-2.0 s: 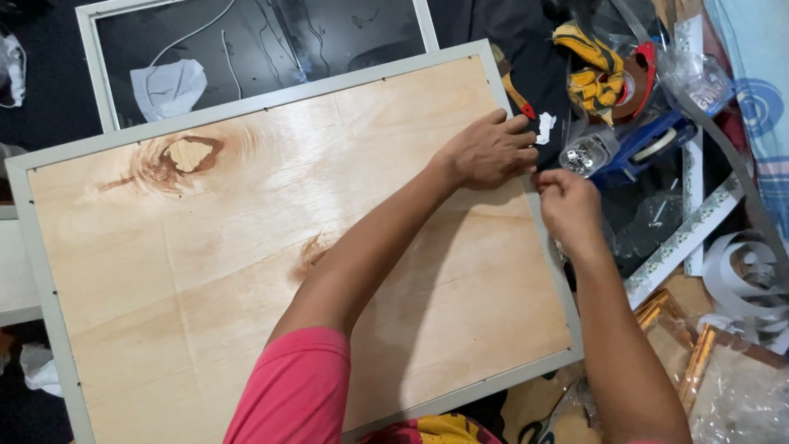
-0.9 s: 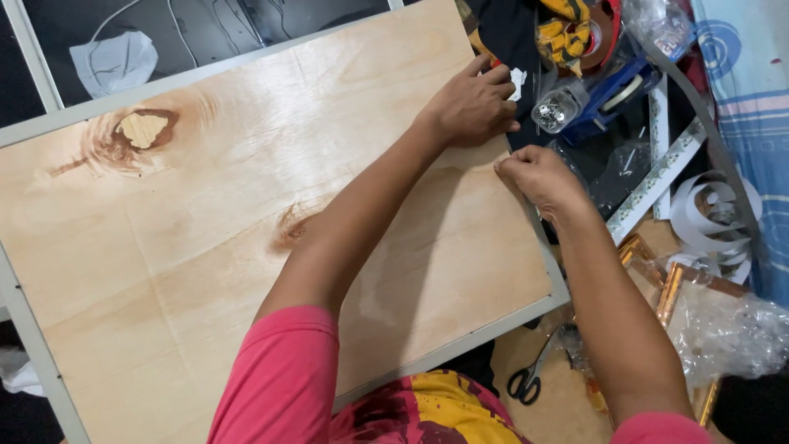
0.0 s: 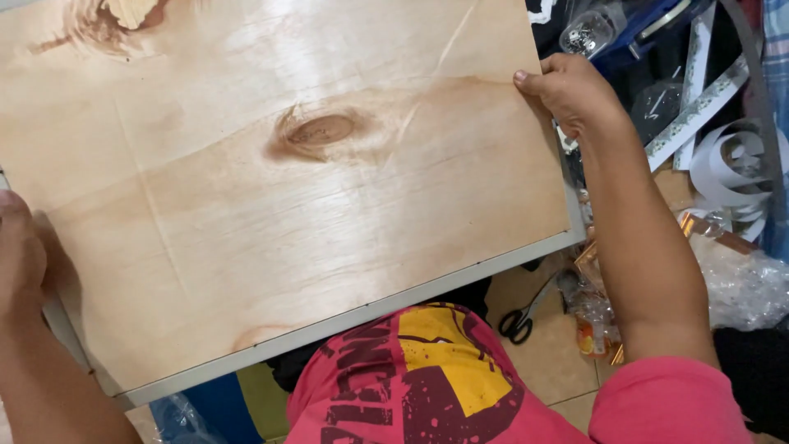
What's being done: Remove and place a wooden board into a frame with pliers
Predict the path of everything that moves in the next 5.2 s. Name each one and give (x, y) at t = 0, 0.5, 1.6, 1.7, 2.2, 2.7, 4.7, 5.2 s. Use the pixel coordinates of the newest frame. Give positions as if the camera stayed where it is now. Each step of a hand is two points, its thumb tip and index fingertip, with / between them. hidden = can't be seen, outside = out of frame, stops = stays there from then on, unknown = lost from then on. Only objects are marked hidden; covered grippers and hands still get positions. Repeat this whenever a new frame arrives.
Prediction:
plywood board with two large knots: (281, 154) (292, 126) (299, 152) (302, 144) (300, 149) (307, 140) outside outside
large grey picture frame with glass: (286, 173) (281, 149) (283, 180) (283, 173) (283, 166) (265, 182) (235, 277) (235, 277)
left hand: (9, 197)/outside outside/(23, 242) outside/(12, 214) outside/(17, 220) outside/(28, 216) outside/(14, 216) outside outside
right hand: (514, 76)/(524, 85) (515, 71)/(512, 74) (503, 73)/(532, 112) (513, 80)/(520, 99) (515, 106)/(534, 122) (576, 74)/(575, 91) unknown

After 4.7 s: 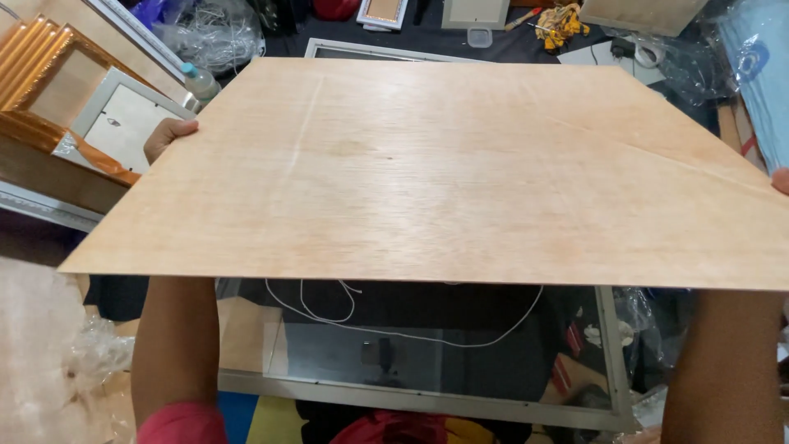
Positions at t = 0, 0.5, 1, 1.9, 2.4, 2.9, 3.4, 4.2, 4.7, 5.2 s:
plywood board with two large knots: (438, 154) (437, 158) (467, 149) (460, 109) (594, 30) (516, 52) (510, 65) (472, 97) stops
large grey picture frame with glass: (419, 308) (419, 308) (419, 308) (419, 308) (398, 259) (398, 240) (398, 237) (399, 255) (407, 252) (394, 255)
left hand: (221, 140)/(209, 103) (223, 158)/(217, 117) (215, 162)/(226, 117) (240, 113)/(294, 96) (250, 184)/(211, 171) (251, 187)/(217, 177) (250, 187)/(218, 176) (216, 221)/(190, 228) (230, 210)/(223, 226) (215, 219)/(198, 238)

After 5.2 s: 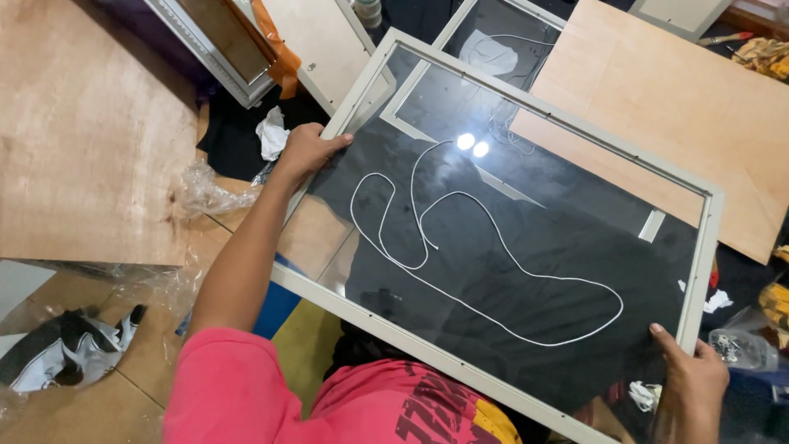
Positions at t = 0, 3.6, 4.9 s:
large grey picture frame with glass: (493, 241) (499, 268) (499, 268)
plywood board with small dark knots: (80, 136) (563, 280) (477, 263)
left hand: (351, 134)/(328, 146) (297, 196)/(323, 192) (306, 224)/(302, 222)
right hand: (655, 326)/(666, 338) (786, 427)/(772, 369) (684, 362)/(713, 357)

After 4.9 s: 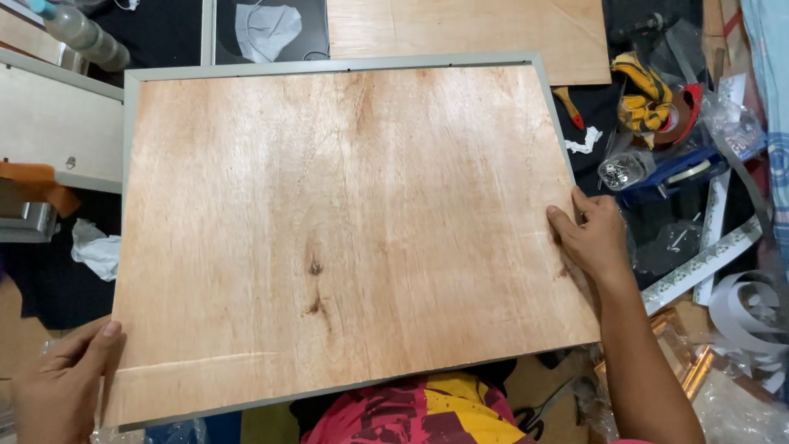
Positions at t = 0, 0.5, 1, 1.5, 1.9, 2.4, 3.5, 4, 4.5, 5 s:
large grey picture frame with glass: (348, 232) (348, 232) (348, 232) (361, 231) (359, 226) (353, 207) (353, 207) (353, 211) (359, 201) (360, 209)
plywood board with small dark knots: (348, 234) (352, 225) (369, 226) (356, 233) (358, 227) (359, 203) (364, 207) (357, 215) (360, 202) (362, 210)
left hand: (121, 327)/(122, 325) (140, 312)/(133, 321) (142, 315)/(138, 319) (137, 314)/(132, 306) (139, 302)/(96, 292) (423, 356)/(439, 272) (186, 125)/(122, 115) (120, 117)/(120, 138) (157, 103)/(126, 136) (162, 113)/(125, 144)
right hand: (553, 208)/(576, 187) (558, 209)/(573, 187) (559, 213)/(574, 197) (539, 219)/(570, 240) (545, 212)/(561, 206) (576, 216)/(586, 193) (561, 122)/(574, 121) (551, 85)/(541, 90) (552, 72)/(561, 67) (548, 90)/(550, 89)

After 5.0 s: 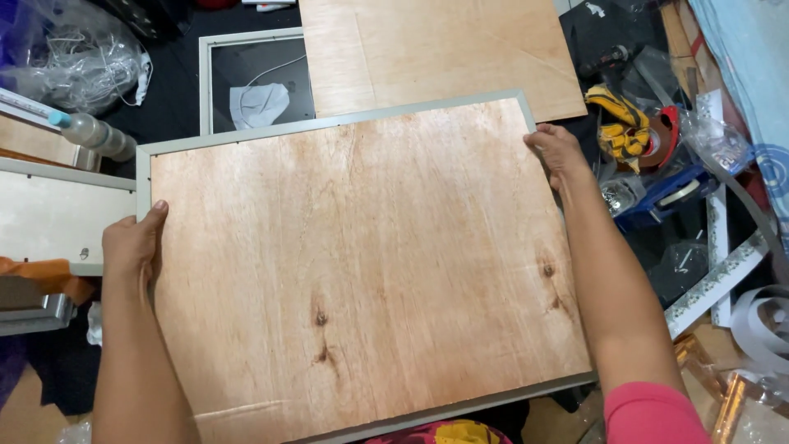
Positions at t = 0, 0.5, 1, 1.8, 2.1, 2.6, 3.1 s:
left hand: (164, 200)/(130, 234) (81, 183)/(79, 200) (67, 185)/(55, 221) (160, 202)/(144, 240) (158, 201)/(120, 241) (157, 200)/(120, 243) (157, 202)/(113, 245)
right hand: (526, 133)/(529, 131) (609, 61)/(628, 31) (592, 52)/(621, 34) (549, 164)/(537, 132) (538, 168)/(542, 143) (531, 137)/(540, 153) (531, 127)/(544, 147)

